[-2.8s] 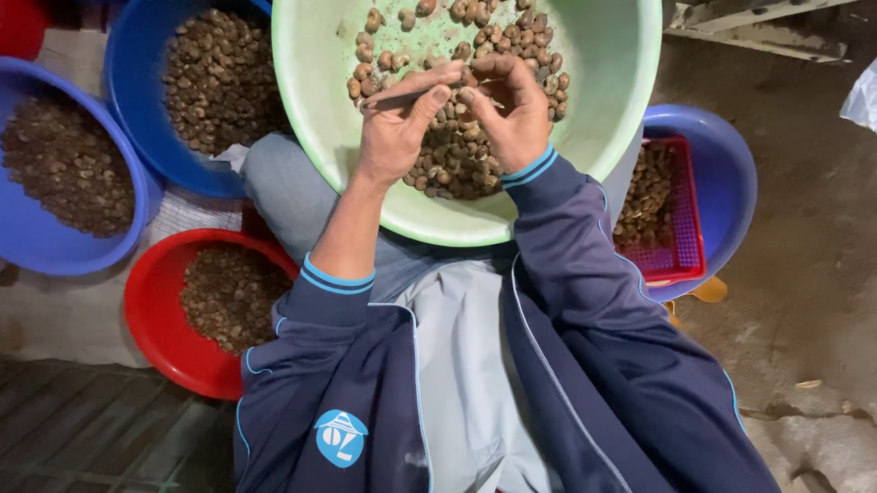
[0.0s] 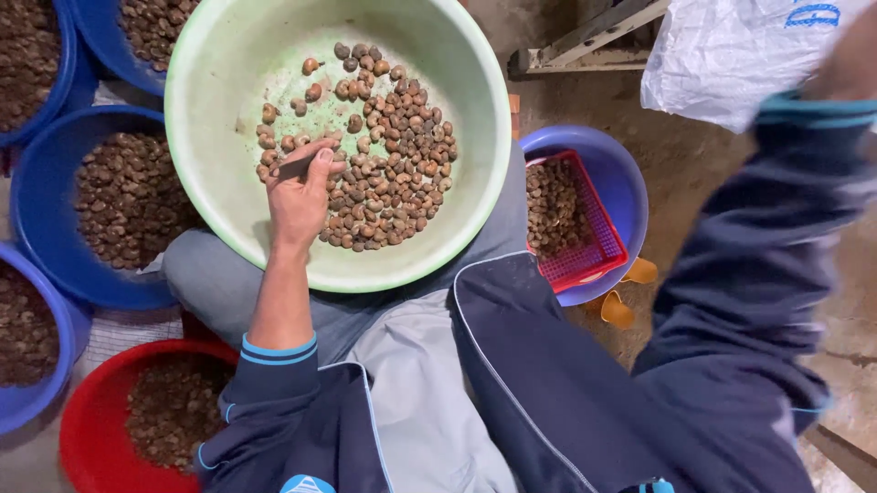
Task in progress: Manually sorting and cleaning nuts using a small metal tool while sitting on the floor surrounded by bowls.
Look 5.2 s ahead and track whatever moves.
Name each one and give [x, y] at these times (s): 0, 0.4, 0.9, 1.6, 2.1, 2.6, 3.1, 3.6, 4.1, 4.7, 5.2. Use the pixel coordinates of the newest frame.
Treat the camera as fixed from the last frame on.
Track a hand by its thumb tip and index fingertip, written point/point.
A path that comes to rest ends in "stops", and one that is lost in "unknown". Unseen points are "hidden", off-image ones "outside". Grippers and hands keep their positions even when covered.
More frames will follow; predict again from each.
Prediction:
left hand: [324, 152]/[335, 142] [327, 148]/[337, 139] [331, 148]/[335, 140] [329, 147]/[336, 135] [320, 143]/[329, 130] [323, 143]/[331, 132] [326, 142]/[338, 131] [326, 150]/[334, 139] [327, 144]/[332, 130] [346, 154]/[350, 140] [340, 150]/[340, 133]
right hand: [829, 1]/outside [378, 152]/[381, 125] [373, 163]/[368, 142] [359, 157]/[372, 150] [355, 143]/[347, 137] [354, 142]/[348, 120] [358, 144]/[344, 120] [363, 141]/[347, 123] [363, 147]/[350, 127] stops

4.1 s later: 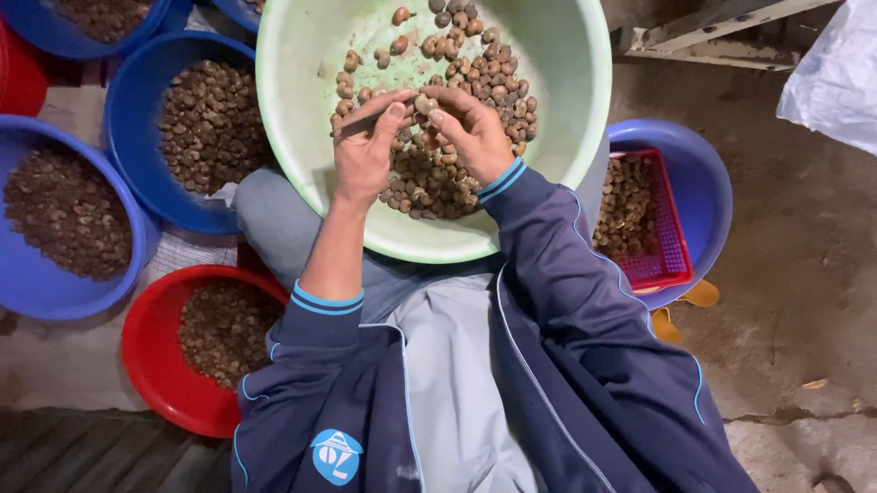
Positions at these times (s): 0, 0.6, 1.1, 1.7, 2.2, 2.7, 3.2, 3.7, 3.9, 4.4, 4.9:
small dark metal knife: [370, 123] [383, 129] [376, 128] [367, 122] [371, 130] [369, 125] [365, 124] [365, 124] [351, 112] [371, 114] [368, 119]
cashew nut: [425, 104] [430, 106] [431, 105] [423, 105] [425, 106] [417, 108] [416, 108] [431, 106] [545, 98] hidden hidden
left hand: [400, 108]/[408, 93] [418, 121]/[425, 107] [414, 116]/[417, 98] [397, 111]/[405, 98] [408, 113]/[415, 101] [401, 111]/[417, 98] [402, 112]/[414, 96] [399, 110]/[407, 98] [381, 103]/[385, 88] [400, 108]/[406, 94] [398, 111]/[402, 97]
right hand: [435, 117]/[424, 93] [434, 121]/[428, 98] [437, 118]/[427, 94] [429, 112]/[429, 90] [433, 107]/[425, 86] [426, 116]/[422, 91] [422, 118]/[424, 95] [432, 116]/[438, 92] [544, 117]/[556, 86] [654, 184]/[670, 163] [471, 97]/[459, 79]

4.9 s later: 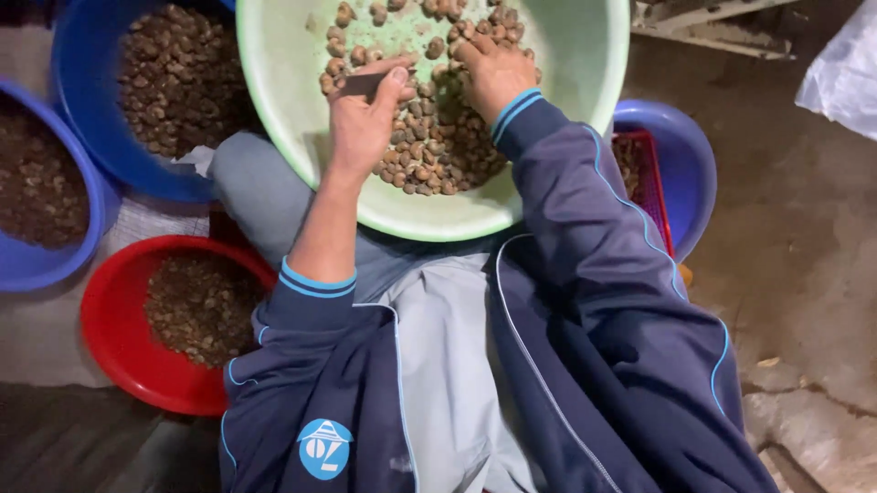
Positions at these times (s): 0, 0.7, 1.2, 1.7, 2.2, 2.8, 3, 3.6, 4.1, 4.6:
small dark metal knife: [367, 84] [369, 82] [374, 81] [376, 87] [379, 87] [372, 84] [378, 89] stops
left hand: [401, 76]/[405, 61] [400, 76]/[406, 61] [404, 74]/[409, 61] [416, 76]/[420, 57] [418, 79]/[423, 55] [410, 74]/[420, 53] [418, 84]/[425, 64] [420, 82]/[429, 65] [421, 85]/[433, 75] [418, 79]/[431, 67]
right hand: [474, 68]/[462, 47] [475, 91]/[473, 76] [453, 84]/[452, 63] [433, 76]/[422, 59] [446, 73]/[446, 54] [454, 74]/[443, 50] [455, 74]/[440, 49] [439, 87]/[444, 54] [433, 92]/[444, 59] [437, 95]/[444, 68]

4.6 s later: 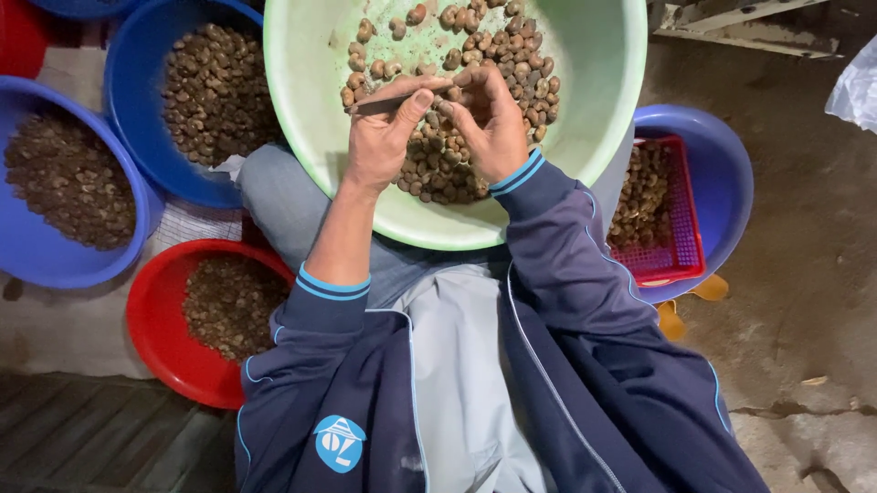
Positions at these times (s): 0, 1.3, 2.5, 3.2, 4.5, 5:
left hand: [430, 96]/[443, 83] [423, 100]/[431, 87] [411, 88]/[414, 72] [422, 89]/[427, 68] [424, 95]/[430, 76] [437, 105]/[442, 84]
right hand: [450, 108]/[458, 83] [501, 121]/[513, 84] [444, 85]/[440, 75] [443, 99]/[449, 71] [446, 97]/[460, 81] [441, 101]/[453, 64]

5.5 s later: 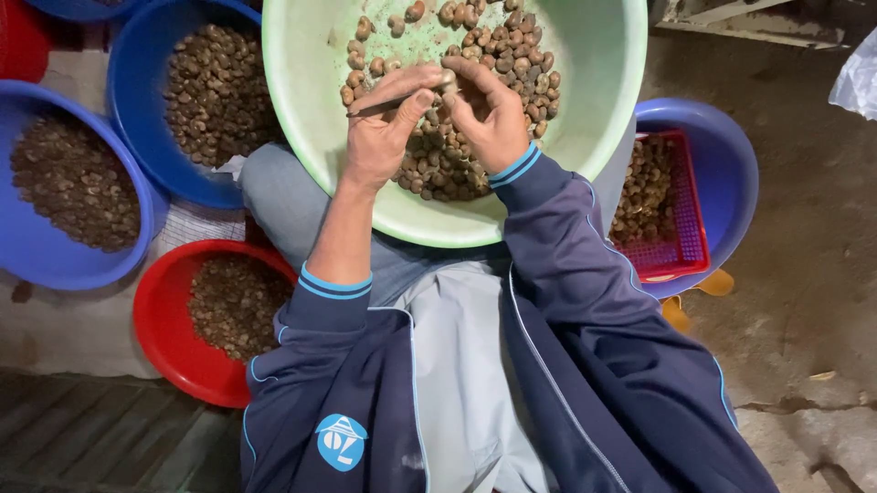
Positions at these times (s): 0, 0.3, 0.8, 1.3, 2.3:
small dark metal knife: [391, 104] [391, 105] [390, 107] [367, 93] [366, 96]
cashew nut: [447, 82] [447, 84] [447, 84] [554, 84] hidden
left hand: [434, 97]/[440, 80] [434, 100]/[438, 80] [435, 101]/[439, 80] [404, 78]/[407, 57] [396, 85]/[396, 64]
right hand: [449, 102]/[446, 63] [456, 91]/[439, 67] [459, 95]/[438, 69] [557, 90]/[541, 64] [461, 58]/[445, 26]

